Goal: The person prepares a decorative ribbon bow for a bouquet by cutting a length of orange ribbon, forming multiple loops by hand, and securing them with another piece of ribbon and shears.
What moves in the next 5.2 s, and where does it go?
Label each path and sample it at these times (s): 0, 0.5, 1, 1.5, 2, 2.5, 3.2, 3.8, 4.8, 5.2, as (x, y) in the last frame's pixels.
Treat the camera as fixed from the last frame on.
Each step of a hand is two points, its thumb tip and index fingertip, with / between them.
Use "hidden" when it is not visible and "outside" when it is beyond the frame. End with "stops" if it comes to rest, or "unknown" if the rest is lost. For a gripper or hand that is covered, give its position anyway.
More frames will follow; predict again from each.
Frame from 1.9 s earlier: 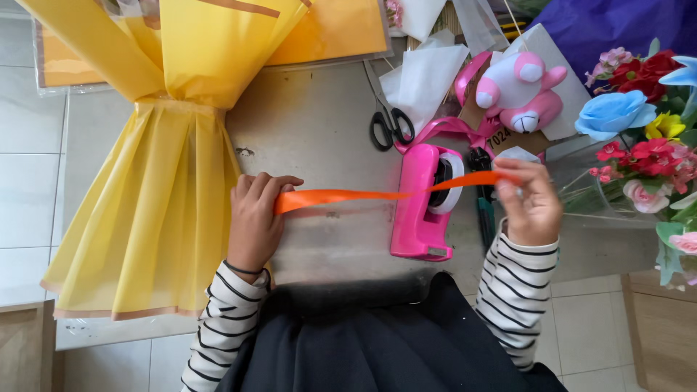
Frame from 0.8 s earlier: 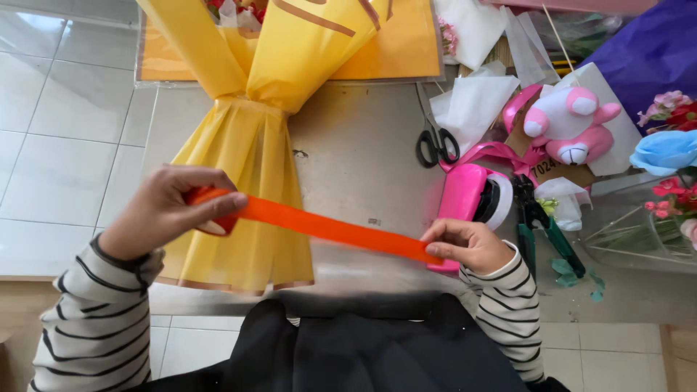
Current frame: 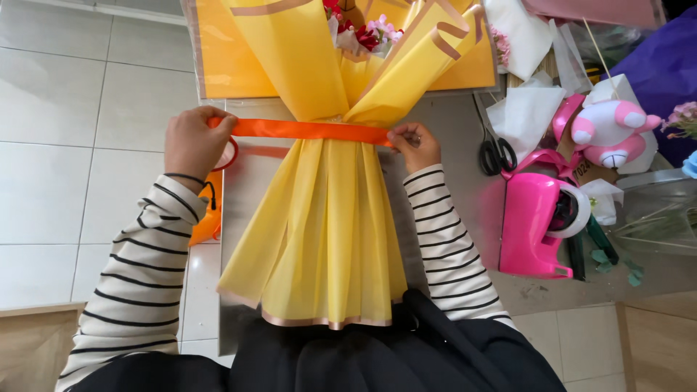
yellow wrapped bouquet: (332, 125) (332, 125) (332, 125) (332, 125) (332, 125) (344, 137) (359, 129) (384, 130) (414, 138) (422, 140)
orange ribbon roll: (223, 150) (263, 135) (303, 119) stops
left hand: (227, 127)/(233, 132) (419, 185)/(408, 170) (462, 177)/(467, 138) (414, 180)/(406, 175) (347, 137)/(332, 142) (348, 139)/(302, 140) (364, 130)/(341, 116) (373, 141)/(375, 104) (420, 145)/(403, 99) (372, 118)/(401, 156)
right hand: (390, 138)/(396, 139) (581, 151)/(585, 150) (467, 168)/(491, 132) (411, 190)/(409, 184) (368, 145)/(378, 145) (382, 146)/(389, 144) (390, 135)/(392, 137) (355, 123)/(430, 102) (422, 148)/(432, 103) (444, 146)/(447, 116)

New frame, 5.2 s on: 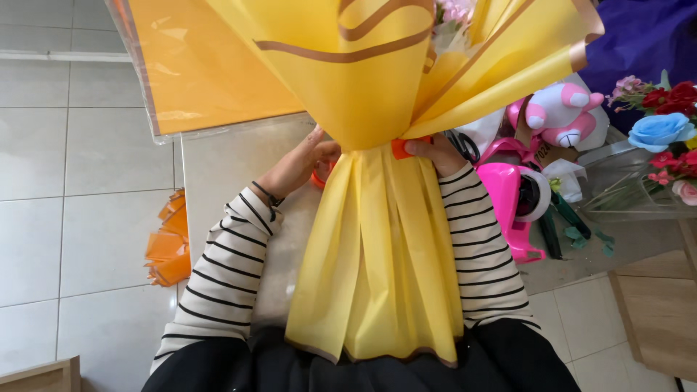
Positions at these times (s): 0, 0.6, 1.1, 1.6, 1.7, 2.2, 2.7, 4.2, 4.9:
yellow wrapped bouquet: (379, 147) (433, 138) (411, 148) (393, 159) stops
orange ribbon roll: (321, 176) (321, 176) (321, 176) (321, 176) (321, 176) (321, 176) (321, 176) (321, 176) (301, 131)
black-handled scissors: (463, 144) (463, 144) (463, 144) (463, 144) (463, 144) (463, 142) (475, 205) (419, 229) (459, 212)
left hand: (322, 133)/(359, 165) (369, 133)/(361, 140) (403, 157)/(389, 153) (387, 165)/(381, 165) (386, 164)/(379, 164) (390, 164)/(382, 166) (390, 164)/(382, 167) (398, 163)/(393, 155) (288, 139)/(299, 147)
right hand: (399, 151)/(400, 121) (458, 140)/(464, 103) (414, 151)/(430, 139) (388, 161)/(394, 164) (388, 160)/(391, 165) (454, 146)/(463, 134) (444, 229)/(449, 224) (411, 251)/(405, 247) (451, 226)/(471, 217)

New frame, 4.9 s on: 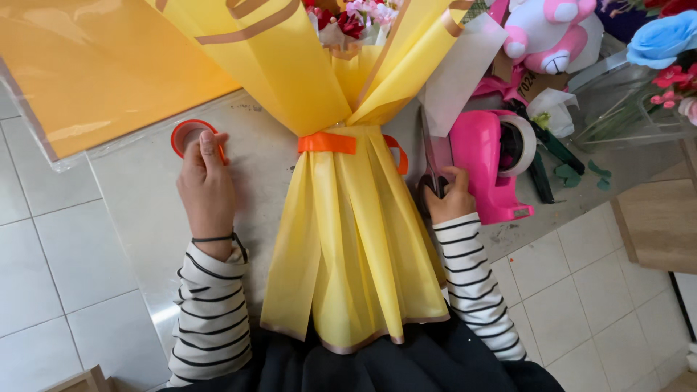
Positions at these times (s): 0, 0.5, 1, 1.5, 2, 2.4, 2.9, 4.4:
yellow wrapped bouquet: (343, 136) (343, 136) (333, 134) (270, 95) (218, 65) (236, 75) stops
orange ribbon roll: (196, 140) (203, 144) (285, 167) (215, 151) (196, 259) (366, 233) (429, 223) (432, 142)
long orange bow ribbon: hidden hidden hidden hidden hidden hidden (416, 209) (536, 219)
left hand: (204, 139)/(226, 142) (229, 160)/(175, 127) (303, 175)/(298, 142) (237, 170)/(201, 119) (227, 284)/(153, 227) (373, 228)/(370, 220) (452, 250)/(451, 214) (422, 141)/(442, 124)
right hand: (427, 190)/(447, 176) (426, 169)/(436, 166) (343, 129)/(367, 133) (270, 99)/(279, 93) (235, 75)/(269, 83) (396, 279)/(362, 207) (441, 250)/(435, 217) (643, 289)/(606, 293)

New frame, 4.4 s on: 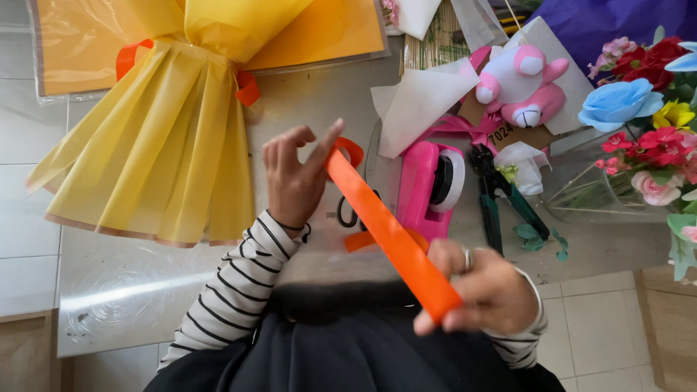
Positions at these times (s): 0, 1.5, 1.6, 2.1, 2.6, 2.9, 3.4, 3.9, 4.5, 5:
orange ribbon roll: (346, 154) (317, 173) stops
long orange bow ribbon: (392, 240) (273, 169) (234, 173) (226, 190) (146, 143) (155, 133) (163, 133) (175, 119) (277, 217) (318, 235)
left hand: (333, 149)/(337, 130) (238, 243)/(244, 238) (205, 232)/(211, 229) (176, 242)/(188, 234) (108, 235)/(124, 242) (131, 223)/(125, 252) (147, 222)/(138, 251) (132, 283)/(117, 326) (239, 274)/(216, 229) (281, 271)/(281, 269)
right hand: (448, 330)/(419, 328) (303, 101)/(286, 89) (254, 137)/(245, 122) (261, 170)/(251, 164) (188, 72)/(182, 65) (188, 63)/(188, 45) (193, 50)/(199, 43) (200, 60)/(214, 32) (297, 252)/(314, 229) (330, 277)/(356, 234)

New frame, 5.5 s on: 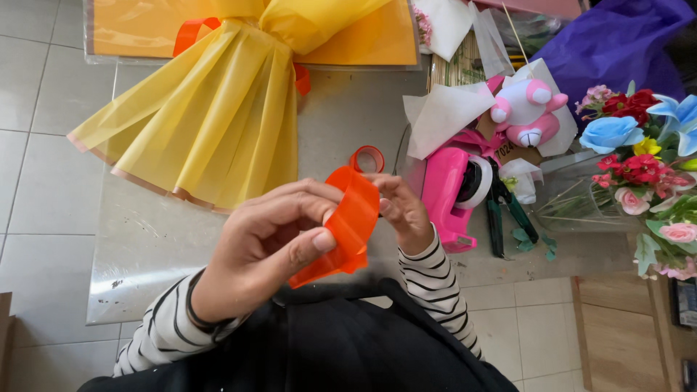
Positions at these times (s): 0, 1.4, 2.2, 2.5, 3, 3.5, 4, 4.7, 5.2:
long orange bow ribbon: (352, 221) (380, 186) (369, 184) (367, 166) (343, 171) (351, 179) (422, 126) (305, 60) (320, 70)
left hand: (329, 240)/(343, 238) (375, 191)/(364, 197) (362, 199)/(357, 185) (362, 188)/(355, 189) (366, 182)/(363, 186) (354, 188)/(358, 186) (406, 116)/(425, 127) (309, 61)/(310, 48) (305, 73)/(275, 15)
right hand: (383, 207)/(372, 196) (385, 212)/(386, 215) (379, 211)/(390, 178) (378, 197)/(370, 182) (354, 214)/(354, 171) (409, 150)/(399, 136) (399, 168)/(376, 135) (387, 182)/(375, 148) (342, 217)/(332, 205)

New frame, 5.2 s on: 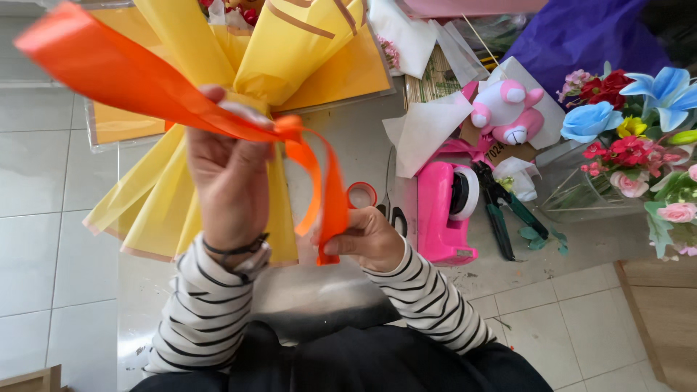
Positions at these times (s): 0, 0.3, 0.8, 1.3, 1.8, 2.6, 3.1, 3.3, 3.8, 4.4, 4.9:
long orange bow ribbon: (278, 131) (327, 172) (312, 184) (329, 194) (372, 200) (266, 210) (344, 198) (336, 212) (340, 217) (347, 217) (341, 219)
left hand: (259, 140)/(222, 99) (316, 182)/(286, 164) (313, 195)/(277, 176) (343, 222)/(289, 188) (351, 243)/(352, 211) (167, 161)/(166, 159) (314, 218)/(310, 224) (326, 217)/(328, 217) (338, 225)/(339, 224) (340, 227)/(338, 219) (330, 232)/(328, 227)
right hand: (328, 255)/(318, 245) (333, 212)/(323, 182) (322, 215)/(331, 178) (341, 199)/(338, 186) (367, 224)/(365, 220) (360, 285)/(358, 285) (368, 220)/(358, 218) (345, 230)/(344, 226) (344, 229)/(348, 232) (346, 225)/(346, 227) (372, 224)/(388, 219)

